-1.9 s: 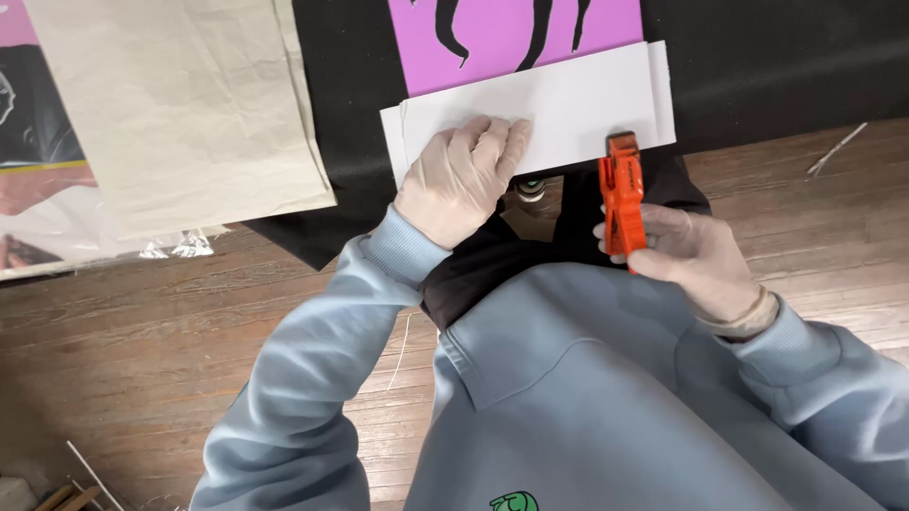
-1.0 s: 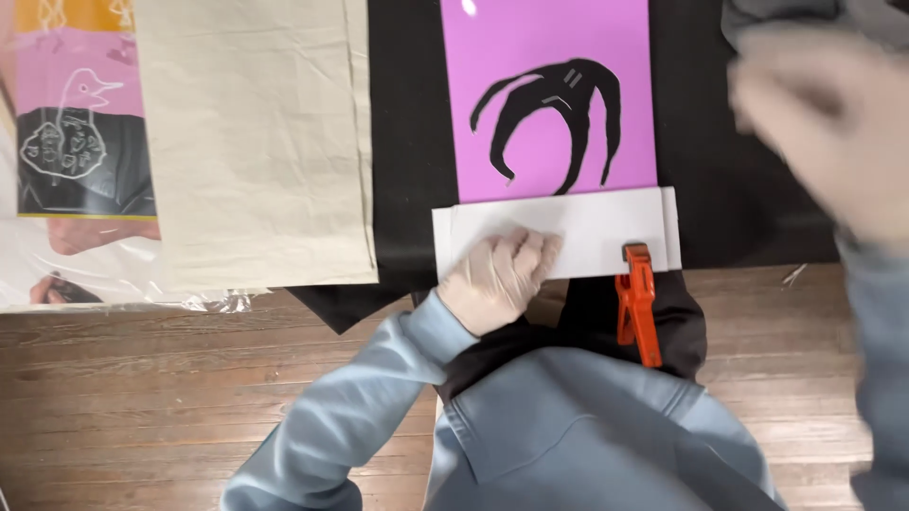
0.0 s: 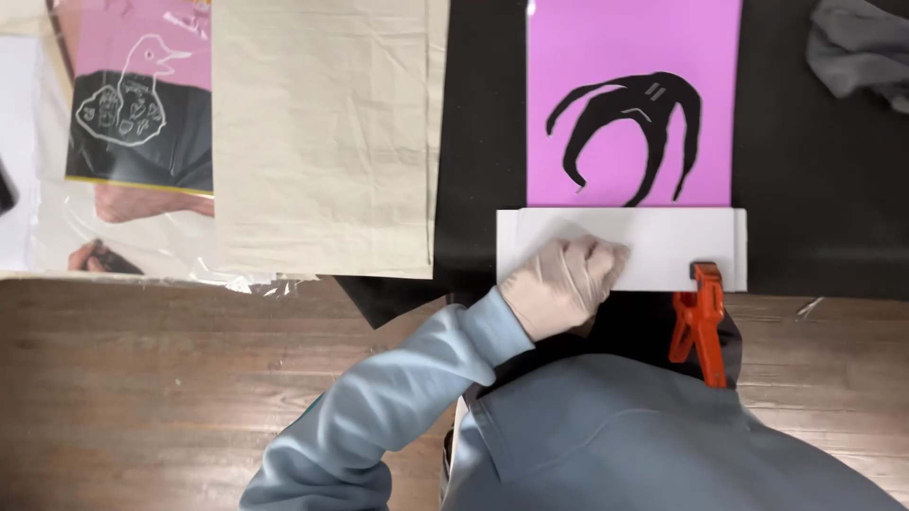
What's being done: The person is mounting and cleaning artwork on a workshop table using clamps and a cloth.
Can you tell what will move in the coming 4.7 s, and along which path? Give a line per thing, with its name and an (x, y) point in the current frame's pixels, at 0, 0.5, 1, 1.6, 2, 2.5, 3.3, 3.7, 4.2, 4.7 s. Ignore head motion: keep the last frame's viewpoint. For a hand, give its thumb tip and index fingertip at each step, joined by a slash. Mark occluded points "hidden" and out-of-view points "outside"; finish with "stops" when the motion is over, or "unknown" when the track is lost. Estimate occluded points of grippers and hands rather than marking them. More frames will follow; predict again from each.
orange spring clamp: hidden (645, 414) (616, 361) (567, 338) (562, 333) (590, 330) stops
left hand: (599, 264)/(617, 239) (604, 242)/(631, 230) (617, 284)/(612, 255) (635, 260)/(597, 249) (633, 266)/(597, 257) (621, 298)/(642, 245) (662, 243)/(683, 198) (679, 225)/(705, 166) (668, 231)/(694, 164) (702, 180)/(698, 146)

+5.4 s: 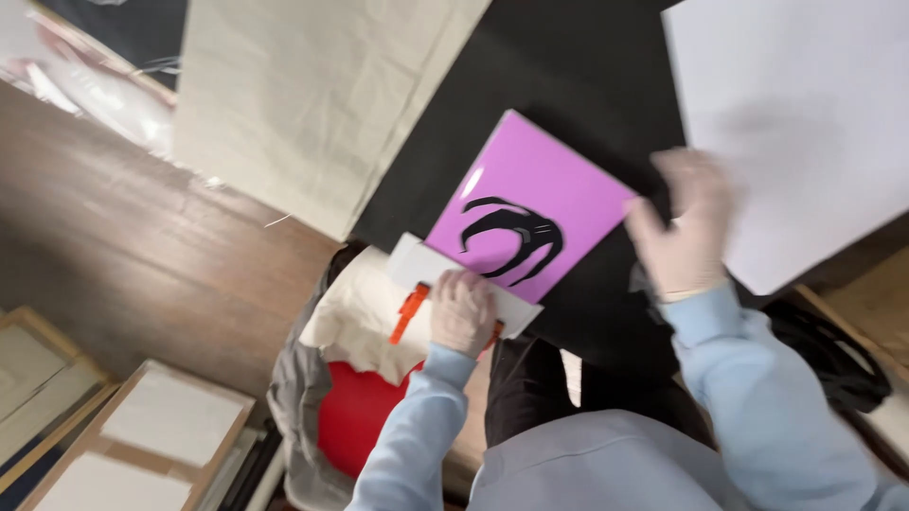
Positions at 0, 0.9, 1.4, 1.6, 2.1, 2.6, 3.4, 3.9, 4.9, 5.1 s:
plain white paper sheet: (802, 135) (777, 162) (554, 175) (553, 173) (533, 176) stops
gray cloth: (674, 300) (674, 300) (674, 300) (674, 300) (674, 300) (674, 300) (674, 300) (653, 284) (549, 116) (583, 145)
left hand: (488, 296)/(486, 283) (486, 300)/(480, 285) (488, 304)/(483, 291) (487, 305)/(481, 293) (484, 303)/(480, 291) (482, 307)/(479, 286) (525, 229)/(517, 171) (513, 232)/(515, 175) (513, 219)/(510, 187) (512, 214)/(508, 184)
right hand: (641, 207)/(680, 167) (819, 228)/(830, 205) (587, 222)/(584, 173) (548, 235)/(541, 171) (536, 235)/(533, 163) (537, 226)/(527, 169) (531, 231)/(523, 163) (636, 305)/(638, 285) (510, 149)/(485, 145) (539, 178)/(517, 171)

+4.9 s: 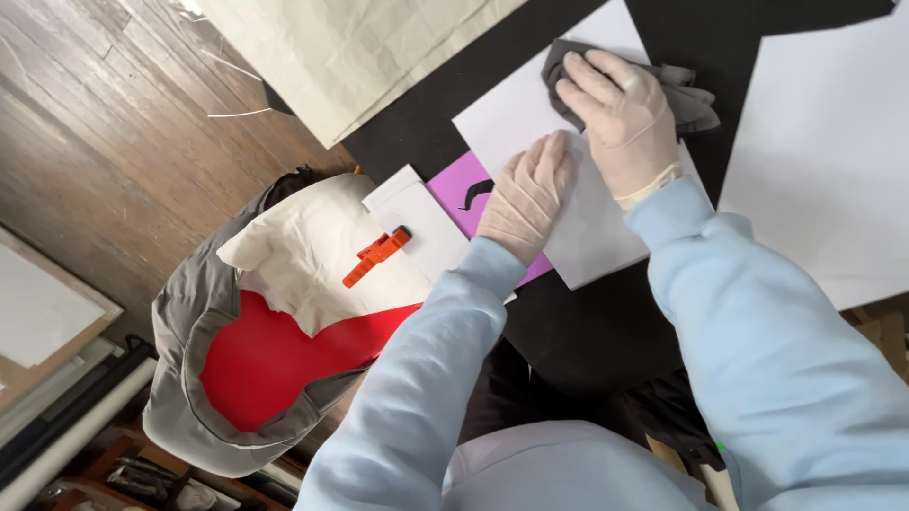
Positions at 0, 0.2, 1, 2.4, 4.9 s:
gray cloth: (625, 89) (649, 138) (656, 233) (676, 230) hidden
left hand: (553, 186)/(567, 149) (553, 181)/(564, 145) (543, 189)/(561, 146) (554, 201)/(566, 151) outside
right hand: (593, 104)/(569, 88) (610, 149)/(591, 132) (632, 236)/(613, 214) (650, 237)/(631, 209) unknown

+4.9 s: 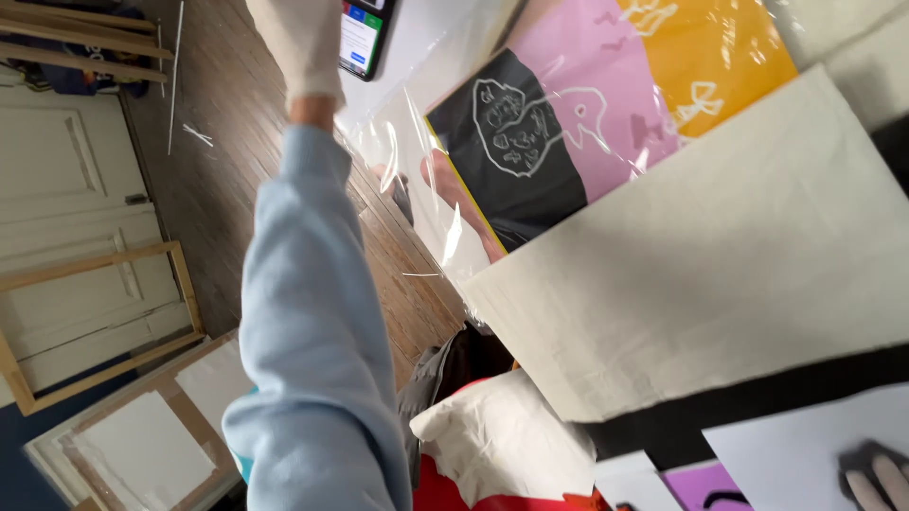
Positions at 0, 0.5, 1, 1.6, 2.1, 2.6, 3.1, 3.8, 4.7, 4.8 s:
orange spring clamp: (585, 501) (585, 501) (585, 501) (585, 501) (585, 501) (585, 501) (585, 501) (585, 501) (603, 500) (602, 498)
plain white paper sheet: (810, 454) (810, 454) (810, 454) (810, 454) (810, 454) (896, 502) outside outside stops
gray cloth: hidden (900, 477) outside (890, 456) outside outside outside stops
left hand: outside outside outside outside outside outside outside outside outside/(585, 499) outside/(583, 500)

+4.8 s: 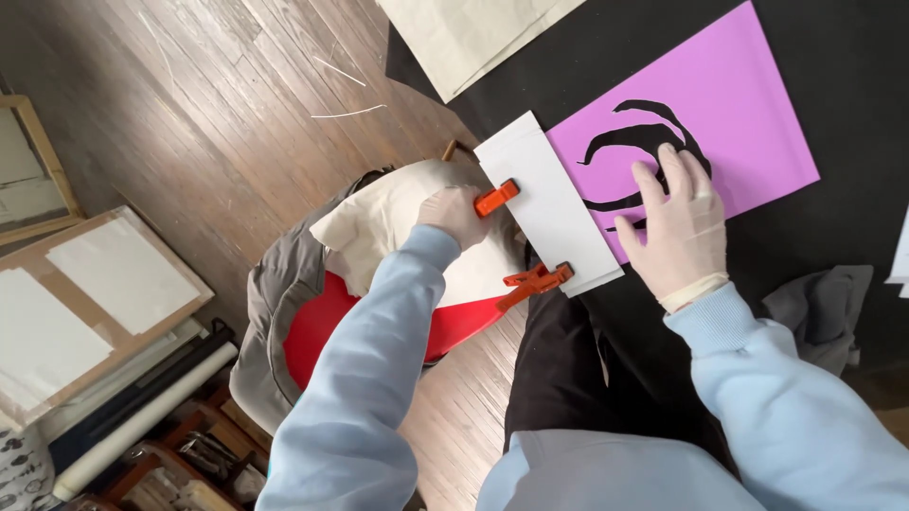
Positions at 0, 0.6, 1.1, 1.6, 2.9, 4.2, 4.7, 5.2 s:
orange spring clamp: (535, 284) (535, 284) (535, 284) (539, 280) outside stops
orange spring clamp: (494, 199) (635, 125) outside stops
folded white paper strip: (548, 203) (548, 203) (548, 203) (548, 203) (562, 211) outside hidden hidden
left hand: (488, 218)/(477, 211) (632, 155)/(617, 110) (593, 221)/(541, 185) (547, 288)/(531, 276) (505, 173)/(510, 173) outside outside outside
right hand: (623, 218)/(642, 163) (629, 216)/(658, 162) (629, 217)/(657, 160) (623, 218)/(650, 162) (632, 228)/(655, 170) (632, 195)/(637, 140) (691, 246)/(699, 218) (702, 268)/(708, 252)

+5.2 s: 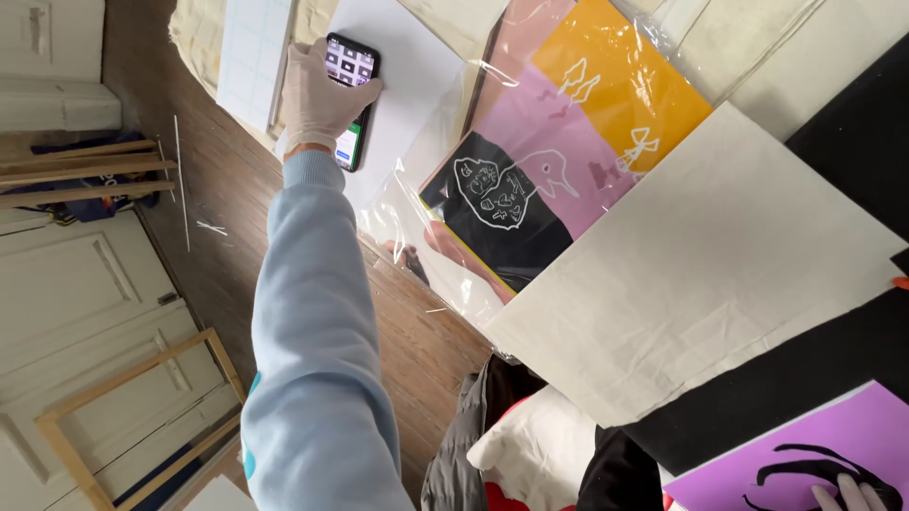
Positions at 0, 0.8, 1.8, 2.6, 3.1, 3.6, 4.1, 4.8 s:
pink artwork with black figure: (810, 461) (810, 461) (810, 461) hidden hidden outside outside outside
grid-printed backing paper: hidden hidden hidden (789, 466) (793, 456) (775, 447) stops
left hand: (379, 83)/(340, 58) (647, 485)/(631, 456) (692, 494)/(682, 469) (885, 466)/(880, 452) outside/(898, 432) (883, 427)/(872, 412) (873, 427)/(848, 410) (823, 435)/(812, 441)
right hand: (845, 490)/(846, 474) (814, 509)/(823, 477) outside unknown

